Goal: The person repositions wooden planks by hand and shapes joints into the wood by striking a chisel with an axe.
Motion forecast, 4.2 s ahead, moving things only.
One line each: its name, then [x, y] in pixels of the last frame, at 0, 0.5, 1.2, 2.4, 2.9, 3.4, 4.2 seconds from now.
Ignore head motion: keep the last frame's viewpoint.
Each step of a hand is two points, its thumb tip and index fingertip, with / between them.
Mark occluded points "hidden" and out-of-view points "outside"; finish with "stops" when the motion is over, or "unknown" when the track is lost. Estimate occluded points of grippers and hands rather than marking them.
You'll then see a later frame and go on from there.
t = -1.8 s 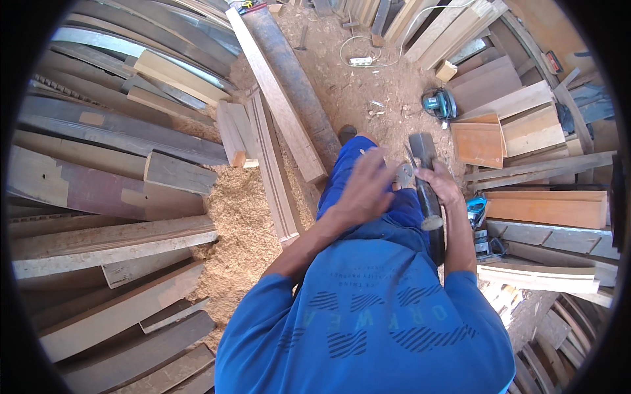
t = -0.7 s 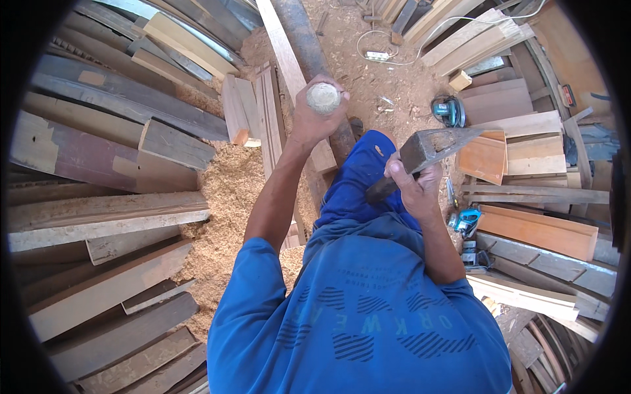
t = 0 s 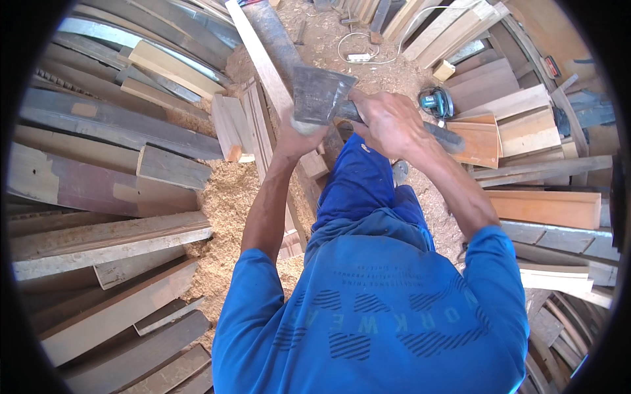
axe with dark handle: [347, 106] [440, 62] [501, 63] [338, 115] [418, 69] [461, 80] [360, 70]
chisel with round-ended handle: [308, 125] [298, 110] [297, 115] [304, 137] [300, 106] [309, 111] [309, 113]
left hand: [328, 122]/[325, 112] [323, 106]/[319, 99] [323, 116]/[320, 106] [322, 128]/[318, 108] [323, 101]/[318, 93] [329, 104]/[328, 98] [331, 115]/[330, 106]
right hand: [358, 119]/[366, 108] [380, 78]/[383, 74] [435, 37]/[449, 39] [345, 123]/[347, 107] [367, 100]/[369, 93] [409, 88]/[414, 91] [352, 102]/[361, 104]

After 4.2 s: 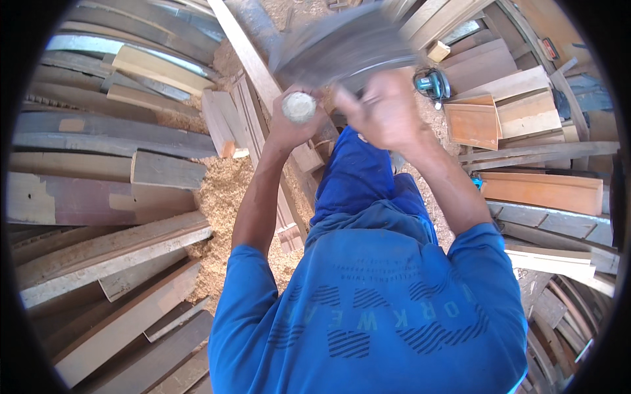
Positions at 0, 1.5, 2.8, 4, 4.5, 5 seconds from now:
axe with dark handle: [350, 61] [435, 69] [388, 50] [406, 102] [436, 161] [400, 99]
chisel with round-ended handle: [299, 108] [291, 90] [282, 103] [396, 168] [411, 182] [394, 133]
left hand: [322, 108]/[320, 100] [316, 85]/[311, 79] [309, 99]/[306, 90] [420, 160]/[420, 145] [288, 107]/[254, 94] [286, 121]/[264, 119]
right hand: [343, 97]/[353, 97] [395, 91]/[395, 76] [352, 92]/[356, 70] [386, 135]/[380, 124] [409, 172]/[420, 160] [390, 127]/[395, 120]

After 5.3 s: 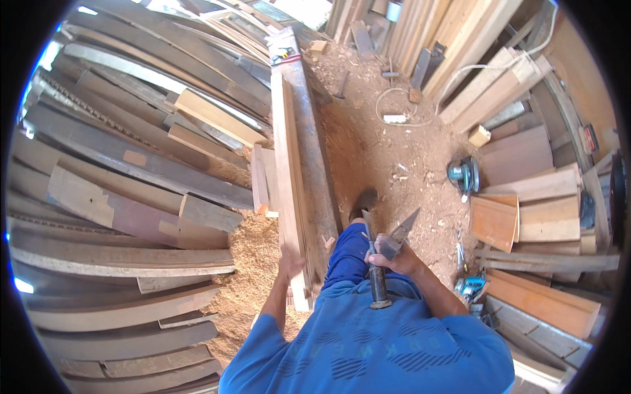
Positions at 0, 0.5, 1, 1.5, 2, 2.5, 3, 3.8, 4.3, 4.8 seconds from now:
axe with dark handle: [390, 246] [407, 195] [419, 170] [408, 175] [362, 176] [366, 172] [337, 163] [309, 115] [303, 132] [309, 144]
chisel with round-ended handle: [375, 264] [393, 217] [398, 184] [388, 193] [341, 202] [344, 200] [283, 134] [298, 142] [291, 151] [296, 159]
long pale grooved wooden plank: [290, 192] [304, 203] [299, 183] [304, 212] [294, 179] [298, 170] [282, 184] stops
left hand: [307, 259]/[287, 245] [321, 258]/[298, 251] [303, 159]/[284, 154] [313, 206]/[298, 201] [294, 209]/[284, 214] [319, 201]/[305, 172] [301, 133]/[294, 130] [310, 140]/[304, 138] [307, 148]/[304, 144] [307, 160]/[309, 148]
right hand: [372, 260]/[375, 254] [390, 207]/[396, 205] [397, 174]/[401, 176] [385, 185]/[389, 181] [342, 190]/[348, 188] [346, 180]/[349, 180] [321, 173]/[326, 175] [290, 125]/[298, 113] [297, 143]/[307, 140] [299, 157]/[308, 151]

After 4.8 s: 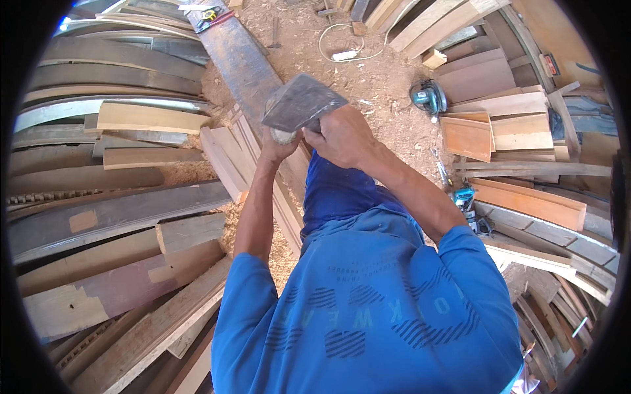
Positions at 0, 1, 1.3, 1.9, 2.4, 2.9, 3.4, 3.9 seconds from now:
axe with dark handle: [314, 113] [363, 130] [361, 137] [314, 103] [304, 100] [303, 119] [364, 74] [362, 79]
chisel with round-ended handle: [283, 134] [281, 101] [286, 112] [284, 125] [279, 129] [281, 140] [281, 103] [267, 117]
left hand: [298, 131]/[296, 116] [301, 93]/[295, 92] [302, 105]/[297, 100] [301, 118]/[297, 110] [294, 117]/[290, 105] [296, 129]/[291, 115] [299, 100]/[296, 93] [287, 112]/[284, 109]
right hand: [308, 133]/[313, 122] [334, 149]/[336, 141] [334, 156]/[335, 147] [328, 118]/[336, 112] [317, 121]/[318, 109] [314, 128]/[315, 111] [342, 107]/[345, 93] [329, 110]/[328, 95]

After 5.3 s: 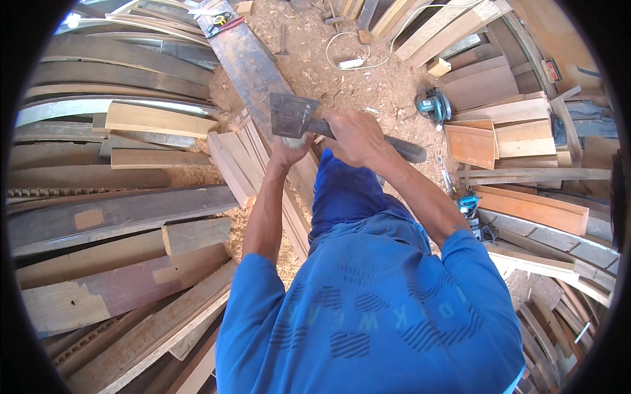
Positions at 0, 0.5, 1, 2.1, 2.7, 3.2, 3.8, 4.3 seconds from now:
axe with dark handle: [317, 124] [329, 125] [406, 135] [462, 151] [437, 90] [448, 97] [472, 112] [461, 116]
chisel with round-ended handle: [294, 141] [283, 119] [393, 163] [449, 158] [425, 97] [441, 105] [465, 125] [458, 129]
long pale grooved wooden plank: [304, 177] [304, 177] [304, 177] [303, 174] [342, 79] [323, 153] [335, 147] [331, 151]
left hand: [309, 132]/[308, 121] [301, 112]/[293, 105] [409, 183]/[419, 159] [315, 168]/[278, 165] [347, 99]/[332, 87] [399, 143]/[401, 124] [400, 145]/[370, 138] [378, 145]/[375, 151]
right hand: [325, 136]/[329, 123] [325, 158]/[328, 145] [400, 151]/[392, 142] [459, 153]/[434, 143] [430, 94]/[413, 90] [444, 102]/[427, 101] [467, 116]/[451, 114] [459, 121]/[445, 120]

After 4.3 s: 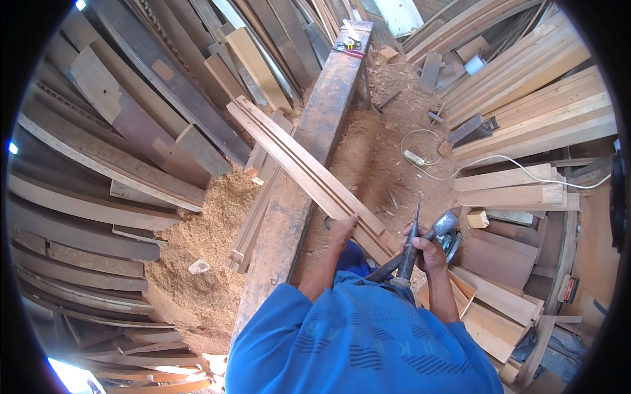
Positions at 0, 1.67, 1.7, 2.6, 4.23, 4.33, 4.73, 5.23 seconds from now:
axe with dark handle: [424, 239] [412, 178] [413, 180] [339, 158] hidden [314, 83] [331, 114] [329, 105]
chisel with round-ended handle: [411, 246] [393, 177] [394, 179] [311, 176] [323, 102] [322, 103] [315, 112] [311, 116]
long pale grooved wooden plank: [317, 181] [309, 148] [312, 148] [310, 149] [288, 142] stops
left hand: [358, 216]/[353, 220] [320, 136]/[305, 118] [321, 137]/[306, 118] [305, 172]/[293, 163] [336, 105]/[330, 102] [335, 105]/[330, 103] [331, 112]/[331, 106] [323, 122]/[327, 115]
right hand: [417, 240]/[409, 232] [396, 174]/[394, 168] [396, 175]/[394, 169] [312, 168]/[309, 167] unknown

